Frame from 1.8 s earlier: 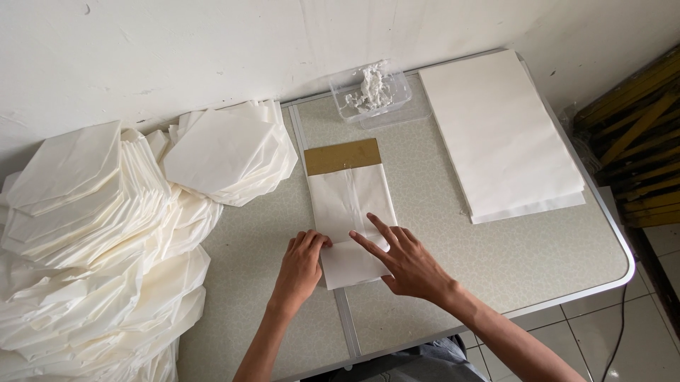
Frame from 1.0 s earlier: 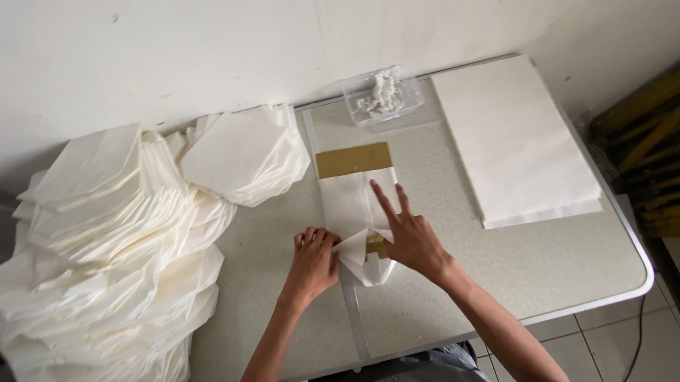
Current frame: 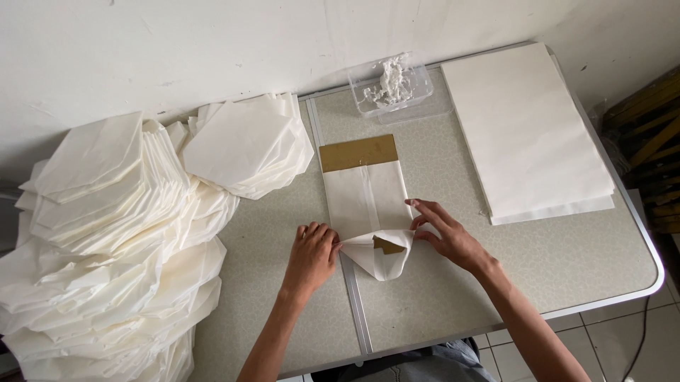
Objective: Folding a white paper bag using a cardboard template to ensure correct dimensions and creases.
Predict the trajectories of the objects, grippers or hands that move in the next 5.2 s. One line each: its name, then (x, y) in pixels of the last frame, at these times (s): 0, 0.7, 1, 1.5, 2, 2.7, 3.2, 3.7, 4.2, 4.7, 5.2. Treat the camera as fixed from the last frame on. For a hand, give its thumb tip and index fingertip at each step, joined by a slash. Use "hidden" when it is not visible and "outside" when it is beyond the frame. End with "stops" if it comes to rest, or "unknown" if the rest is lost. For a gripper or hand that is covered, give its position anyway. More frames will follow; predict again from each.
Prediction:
left hand: (340, 245)/(334, 245) (391, 235)/(391, 235) (390, 232)/(392, 231) (322, 249)/(348, 223) (342, 243)/(353, 209) (359, 211)/(346, 173) (360, 204)/(343, 170) (341, 242)/(338, 206) (344, 228)/(340, 198) (337, 246)/(340, 217) (354, 208)/(330, 187)
right hand: (416, 238)/(412, 196) (412, 235)/(404, 198) (411, 236)/(404, 199) (412, 239)/(402, 205) (404, 233)/(403, 190) (384, 212)/(390, 172) (370, 214)/(383, 165) (399, 225)/(396, 180) (391, 215)/(390, 176) (403, 229)/(400, 191) (375, 212)/(384, 169)

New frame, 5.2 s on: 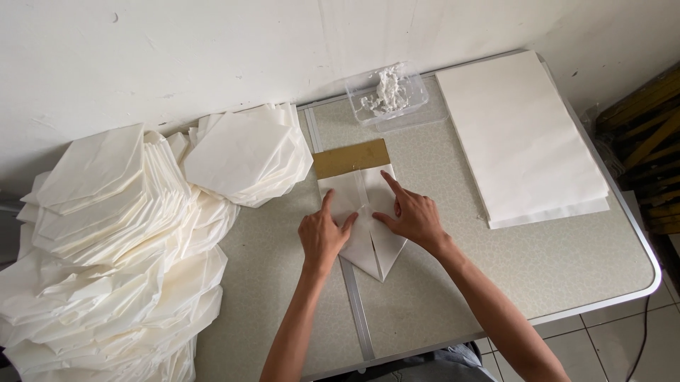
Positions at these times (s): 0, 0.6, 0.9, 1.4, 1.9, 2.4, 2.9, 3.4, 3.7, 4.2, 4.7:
left hand: (355, 213)/(331, 193) (365, 212)/(329, 183) (359, 205)/(327, 182) (374, 213)/(356, 200) (366, 207)/(366, 209) (366, 207)/(366, 209) (366, 208)/(366, 210) (363, 207)/(366, 211) (363, 205)/(365, 210) (365, 204)/(367, 212) (358, 197)/(363, 213)
right hand: (375, 217)/(384, 174) (372, 207)/(383, 167) (368, 213)/(381, 169) (380, 205)/(387, 175) (385, 212)/(376, 202) (391, 210)/(374, 203) (388, 208)/(373, 197) (387, 214)/(376, 186) (386, 214)/(372, 189) (390, 214)/(371, 200) (380, 217)/(376, 191)

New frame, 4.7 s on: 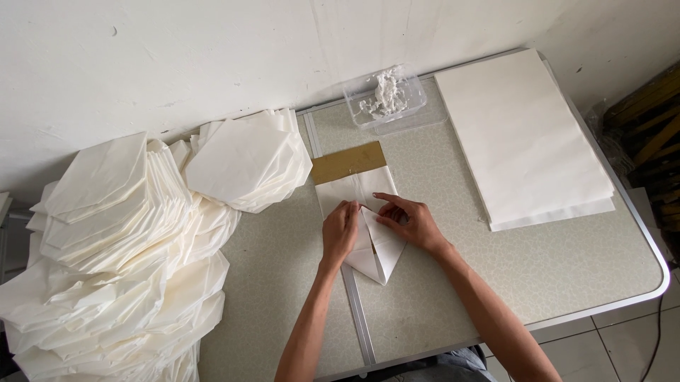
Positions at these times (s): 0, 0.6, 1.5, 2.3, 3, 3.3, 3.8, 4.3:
left hand: (356, 201)/(363, 217) (362, 202)/(360, 211) (366, 207)/(358, 202) (354, 229)/(359, 211) (349, 233)/(351, 195) (350, 226)/(356, 201) (346, 231)/(356, 215) (358, 232)/(365, 216)
right hand: (379, 221)/(374, 195) (379, 218)/(377, 192) (374, 212)/(375, 184) (386, 220)/(380, 192) (385, 219)/(378, 195) (380, 219)/(376, 193) (379, 227)/(375, 202) (377, 241)/(372, 223)

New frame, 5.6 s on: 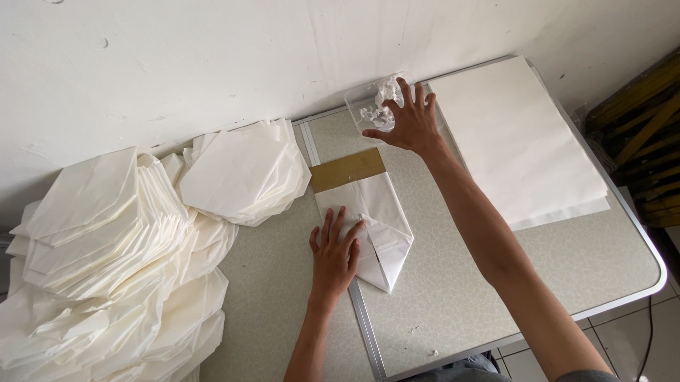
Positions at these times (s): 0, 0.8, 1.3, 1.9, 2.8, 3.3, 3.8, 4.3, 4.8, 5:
left hand: (356, 242)/(364, 223) (354, 241)/(363, 223) (355, 242)/(364, 225) (356, 240)/(363, 221) (358, 241)/(353, 219) (359, 241)/(352, 220) (358, 239)/(351, 239) (346, 238)/(349, 238) (347, 236)/(348, 237) (356, 238)/(349, 232)
right hand: (363, 135)/(386, 107) (375, 133)/(397, 107) (394, 126)/(396, 120) (385, 146)/(382, 122) (369, 255)/(355, 231) (378, 230)/(371, 200) (386, 231)/(375, 194) (384, 231)/(375, 200) stops

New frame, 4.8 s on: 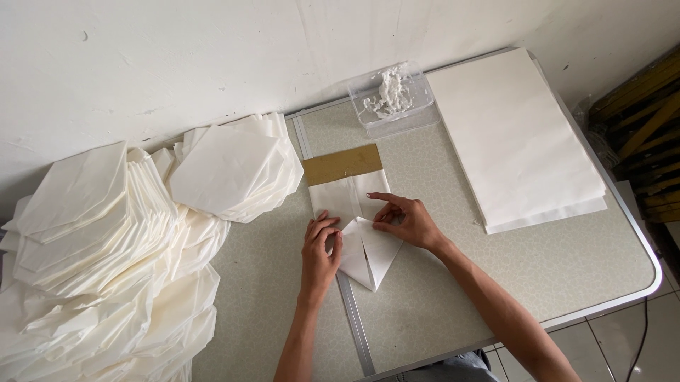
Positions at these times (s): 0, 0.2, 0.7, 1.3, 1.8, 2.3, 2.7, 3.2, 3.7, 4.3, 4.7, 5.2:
left hand: (340, 233)/(340, 235) (348, 236)/(341, 229) (358, 250)/(348, 235) (365, 235)/(355, 226) (374, 248)/(353, 235) (377, 249)/(352, 240) (376, 250)/(353, 239) (369, 242)/(356, 223) (371, 245)/(357, 224) (358, 235)/(356, 227) (349, 234)/(349, 223) (345, 236)/(351, 219)
right hand: (375, 228)/(369, 197) (376, 227)/(369, 198) (378, 235)/(364, 203) (379, 235)/(365, 211) (373, 233)/(363, 205) (373, 237)/(362, 209) (379, 222)/(365, 204) (370, 243)/(363, 211) (367, 251)/(357, 216) (368, 251)/(358, 214) stops

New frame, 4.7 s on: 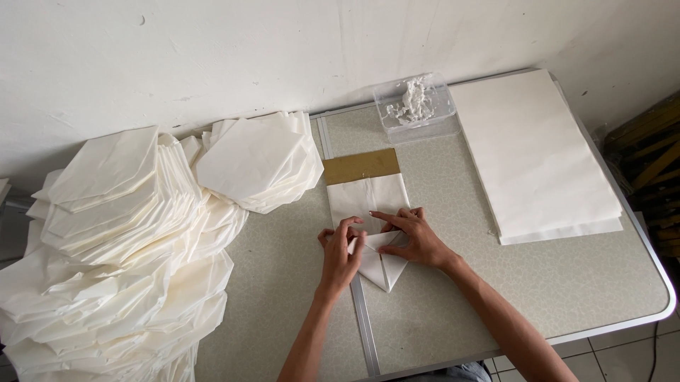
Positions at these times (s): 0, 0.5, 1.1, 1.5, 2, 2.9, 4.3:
left hand: (363, 234)/(364, 223) (359, 235)/(366, 219) (377, 275)/(373, 238) (388, 288)/(372, 238) (359, 250)/(359, 248) (369, 264)/(366, 266) (363, 259)/(363, 263)
right hand: (379, 252)/(373, 214) (379, 248)/(376, 211) (378, 264)/(376, 215) (393, 274)/(381, 246) (387, 287)/(374, 289) (399, 261)/(390, 252) (417, 251)/(416, 244)

